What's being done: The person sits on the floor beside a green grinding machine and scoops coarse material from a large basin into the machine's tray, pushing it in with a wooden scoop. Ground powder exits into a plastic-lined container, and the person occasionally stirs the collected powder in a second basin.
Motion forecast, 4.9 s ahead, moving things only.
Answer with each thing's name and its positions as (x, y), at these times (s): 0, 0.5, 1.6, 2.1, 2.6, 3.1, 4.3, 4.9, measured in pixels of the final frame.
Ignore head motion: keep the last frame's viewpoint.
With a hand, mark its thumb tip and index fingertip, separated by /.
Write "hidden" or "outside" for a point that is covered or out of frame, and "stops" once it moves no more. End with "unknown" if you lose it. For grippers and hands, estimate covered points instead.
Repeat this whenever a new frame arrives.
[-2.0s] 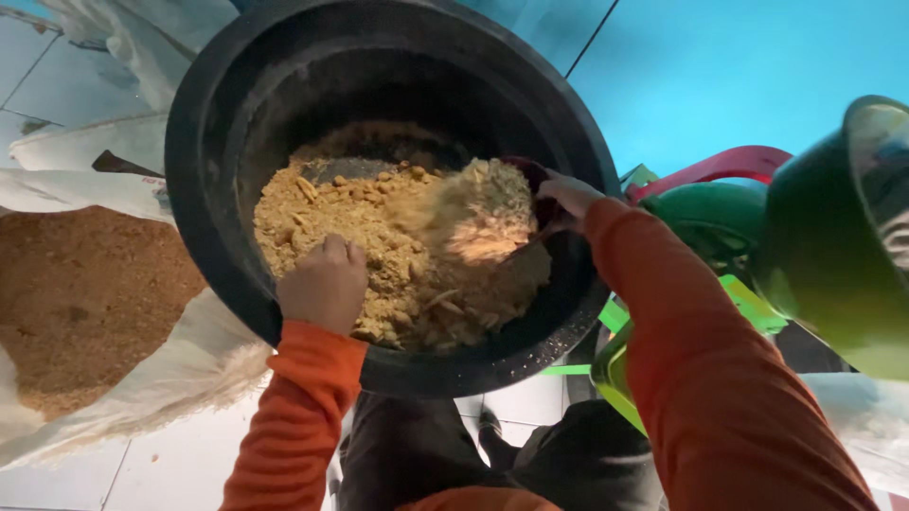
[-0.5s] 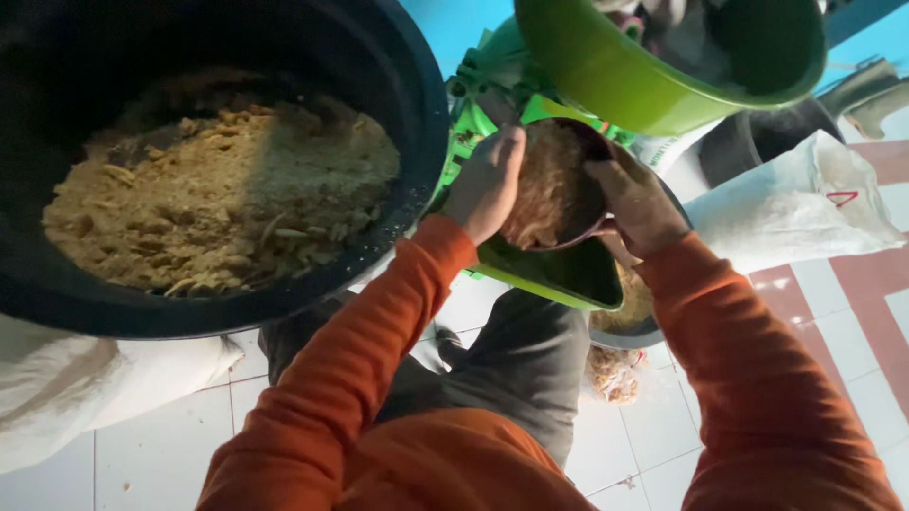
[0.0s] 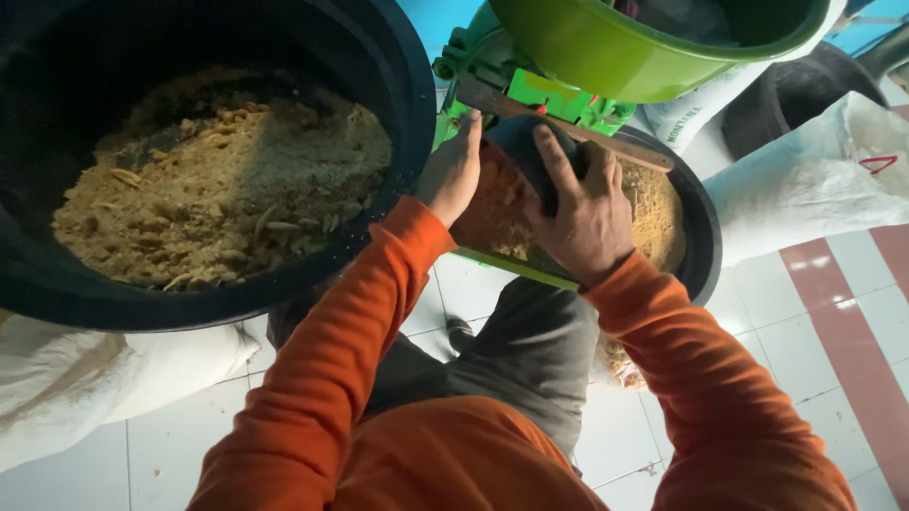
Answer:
dark plastic scoop bowl with red interior: (537, 160) (532, 168) (209, 72) (194, 113) stops
wooden spatula: (560, 126) (560, 126) (560, 126) (560, 126) (635, 135) (651, 182) (588, 190) (616, 193)
scoopful of coarse tan crumbs: (497, 206) (503, 206) (503, 206) (528, 211) (515, 204) (524, 204) (520, 209) (507, 216)
left hand: (475, 132)/(475, 121) (471, 147)/(473, 133) (150, 98)/(148, 96) (514, 202)/(511, 163) (503, 237)/(487, 205) (508, 218)/(495, 185) (501, 212)/(495, 184) (492, 191)/(483, 191)
right hand: (534, 192)/(542, 126) (555, 222)/(582, 155) (711, 163)/(788, 153) (653, 151)/(642, 159) (717, 159)/(715, 161) (672, 243)/(711, 240) (595, 255)/(635, 262) (613, 248)/(650, 252)

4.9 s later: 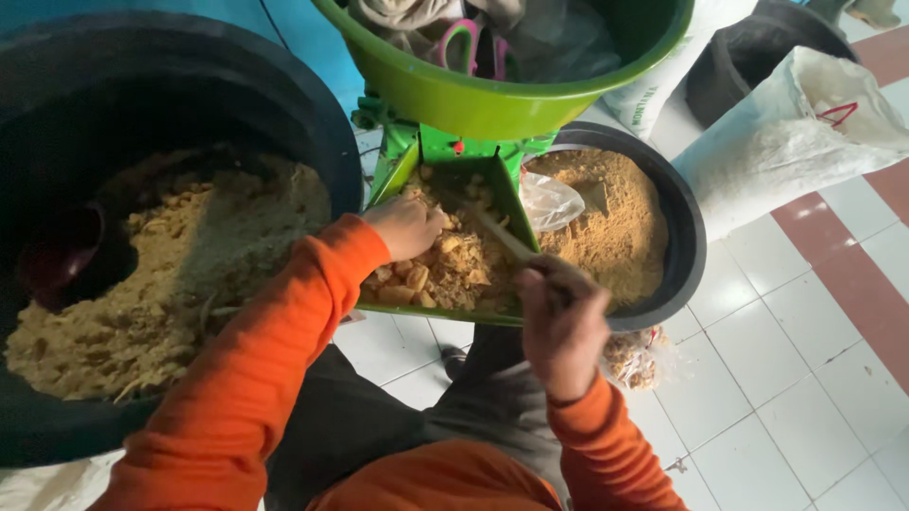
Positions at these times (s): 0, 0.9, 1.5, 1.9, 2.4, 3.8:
wooden spatula: (504, 237) (492, 237) (492, 241) (516, 238) (523, 238) (522, 250)
left hand: (433, 227)/(426, 228) (402, 263)/(406, 233) (390, 255)/(404, 238) (402, 212)/(410, 199) (426, 170)/(424, 173) (413, 236)/(420, 232)
right hand: (531, 281)/(566, 280) (497, 284)/(521, 277) (497, 283)/(519, 279) (538, 281)/(562, 282) (527, 276)/(548, 271) (540, 280)/(562, 283)

